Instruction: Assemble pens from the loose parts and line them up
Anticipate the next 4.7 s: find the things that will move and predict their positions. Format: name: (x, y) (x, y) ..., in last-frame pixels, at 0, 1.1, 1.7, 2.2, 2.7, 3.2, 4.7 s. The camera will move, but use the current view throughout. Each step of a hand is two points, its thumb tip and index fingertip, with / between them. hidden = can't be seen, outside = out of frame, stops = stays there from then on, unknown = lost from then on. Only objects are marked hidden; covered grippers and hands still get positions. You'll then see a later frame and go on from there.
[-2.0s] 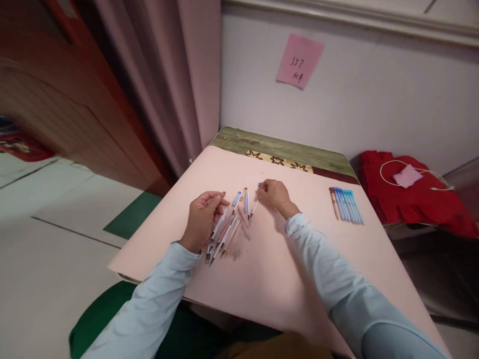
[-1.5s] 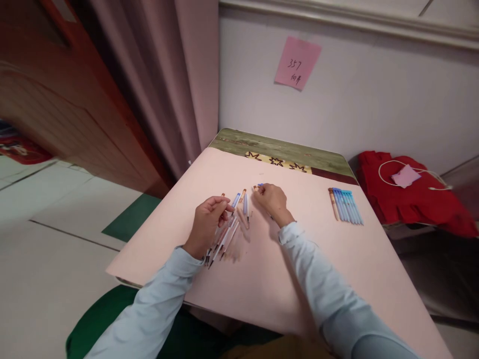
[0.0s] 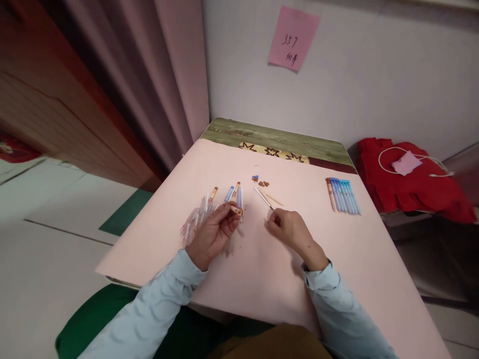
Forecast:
orange-ended upper pen barrel: (236, 210) (244, 215) (245, 219) (247, 221) (248, 216) (252, 213) (221, 200)
left hand: (230, 205)/(233, 204) (241, 212)/(242, 208) (243, 216)/(245, 213) (243, 216)/(245, 214) (246, 220)/(245, 214) (251, 222)/(253, 214) (211, 192)/(215, 191)
right hand: (271, 223)/(273, 228) (259, 221)/(256, 223) (257, 225)/(254, 223) (252, 228)/(251, 219) (262, 219)/(263, 215) (267, 214)/(269, 212) (269, 201)/(271, 202)

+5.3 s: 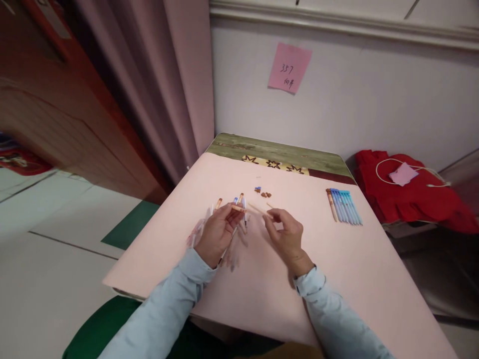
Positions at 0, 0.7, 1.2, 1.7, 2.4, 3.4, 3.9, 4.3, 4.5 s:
orange-ended upper pen barrel: (238, 208) (232, 201) (236, 208) (228, 204) (220, 205) (238, 211) (234, 209) (239, 213) (241, 213)
left hand: (232, 203)/(235, 204) (228, 200)/(228, 199) (233, 206)/(233, 204) (223, 204)/(223, 200) (216, 203)/(216, 198) (234, 210)/(234, 208) (232, 211)/(231, 205) (236, 212)/(237, 207) (236, 212)/(238, 207)
right hand: (269, 217)/(270, 215) (265, 218)/(267, 218) (271, 218)/(271, 216) (268, 202)/(266, 203) (260, 175)/(260, 176) (248, 211)/(245, 215) (275, 201)/(274, 203) (270, 216)/(270, 215) (271, 216)/(271, 217)

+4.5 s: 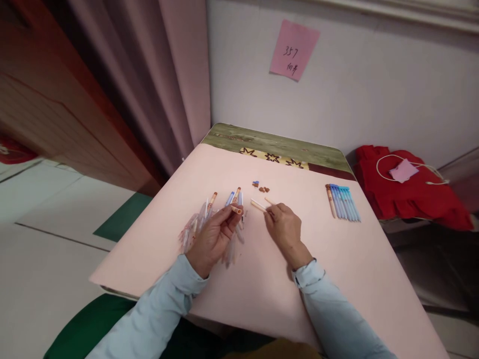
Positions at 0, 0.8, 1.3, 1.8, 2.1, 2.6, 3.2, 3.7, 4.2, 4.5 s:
orange-ended upper pen barrel: (237, 210) (230, 209) (225, 203) (219, 204) (225, 208) (235, 211) (226, 214) (212, 203) (214, 205) (216, 206)
peach lower pen barrel: (258, 207) (248, 218) (267, 218) (260, 215) (293, 199) (268, 211) (260, 228) (257, 219) (254, 219) (252, 221)
white pen refill: (260, 207) (260, 207) (260, 207) (260, 207) (260, 207) (260, 207) (241, 219) (228, 206) (231, 208) (232, 210)
left hand: (231, 209)/(234, 204) (227, 207)/(228, 205) (219, 204)/(218, 200) (216, 202)/(217, 199) (223, 205)/(222, 204) (232, 212)/(234, 210) (239, 214)/(235, 218) (214, 202)/(211, 202) (219, 204)/(216, 206) (226, 206)/(221, 209)
right hand: (268, 213)/(268, 214) (264, 224)/(259, 221) (272, 219)/(269, 216) (271, 221)/(270, 219) (297, 207)/(296, 202) (276, 213)/(274, 210) (252, 231)/(255, 234) (265, 219)/(263, 229) (262, 218)/(260, 229) (259, 222)/(257, 230)

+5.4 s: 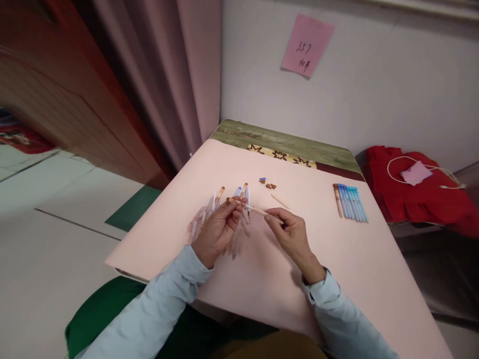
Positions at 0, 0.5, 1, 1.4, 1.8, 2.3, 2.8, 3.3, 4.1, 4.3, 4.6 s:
orange-ended upper pen barrel: (236, 201) (241, 206) (241, 206) (238, 205) (237, 204) (237, 203) (238, 204) (241, 202) (240, 201) (251, 203) (256, 206)
peach lower pen barrel: (260, 211) (269, 216) (268, 216) (260, 213) (263, 215) (258, 215) (253, 220) (252, 221) (252, 228) (251, 234) (244, 235)
left hand: (236, 203)/(239, 200) (246, 207)/(244, 206) (245, 207)/(243, 206) (244, 207)/(240, 205) (247, 209)/(243, 206) (247, 207)/(241, 203) (249, 209)/(242, 205) (251, 211)/(250, 213) (247, 208)/(250, 210) (252, 212)/(257, 213) (253, 214)/(259, 214)
right hand: (267, 217)/(264, 217) (270, 219)/(272, 218) (267, 220)/(269, 209) (269, 218)/(269, 216) (268, 220)/(269, 221) (266, 220)/(265, 227) (258, 224)/(255, 238) (251, 230)/(255, 234) (269, 212)/(264, 220) (280, 193)/(277, 192) (276, 188)/(269, 187)

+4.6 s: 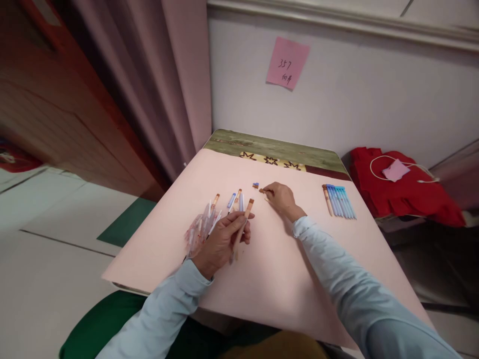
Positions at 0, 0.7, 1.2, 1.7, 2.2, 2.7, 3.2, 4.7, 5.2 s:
orange-ended upper pen barrel: (249, 208) (252, 208) (250, 214) (253, 217) (241, 211) (252, 204) (326, 189) stops
peach lower pen barrel: (239, 237) (237, 241) (234, 245) (235, 247) (245, 237) (256, 227) (328, 203) stops
small brown pen topper: (262, 190) (259, 197) (255, 202) (256, 210) (237, 197) (250, 190) (327, 177) (323, 184) (326, 183)
left hand: (246, 216)/(253, 216) (248, 220)/(254, 219) (248, 224)/(254, 222) (250, 227)/(256, 227) (245, 221)/(246, 219) (247, 223)/(247, 214) (238, 216)/(239, 214) (230, 212)/(229, 209) (200, 219)/(196, 216)
right hand: (269, 192)/(263, 190) (263, 191)/(265, 190) (260, 196)/(262, 193) (257, 205)/(256, 190) (244, 238)/(251, 229) (257, 231)/(259, 232) (328, 205)/(328, 205) (327, 200)/(329, 203) (287, 194)/(288, 200)

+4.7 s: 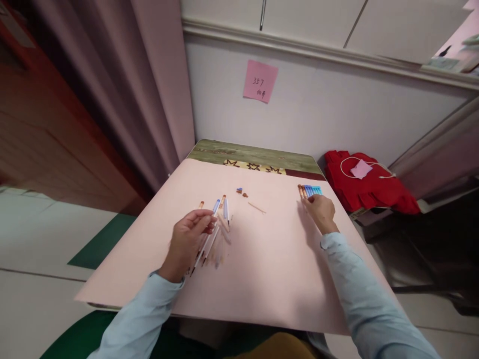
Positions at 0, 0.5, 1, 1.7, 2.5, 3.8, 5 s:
thin orange pen refill: (257, 207) (257, 207) (258, 207) (257, 206) (257, 206) (246, 229) (260, 221)
white pen with orange end: hidden hidden hidden hidden (226, 219) (222, 210) (193, 226)
left hand: (211, 217)/(211, 215) (181, 226)/(177, 225) (184, 225)/(181, 226) (200, 215)/(196, 217) (237, 225)/(235, 230) (225, 203)/(222, 208) (199, 240)/(198, 237)
right hand: (304, 201)/(306, 203) (267, 198)/(268, 203) (270, 202)/(269, 205) (230, 217)/(233, 215) (237, 237)/(239, 239) (248, 230)/(245, 232) (270, 225)/(268, 224)

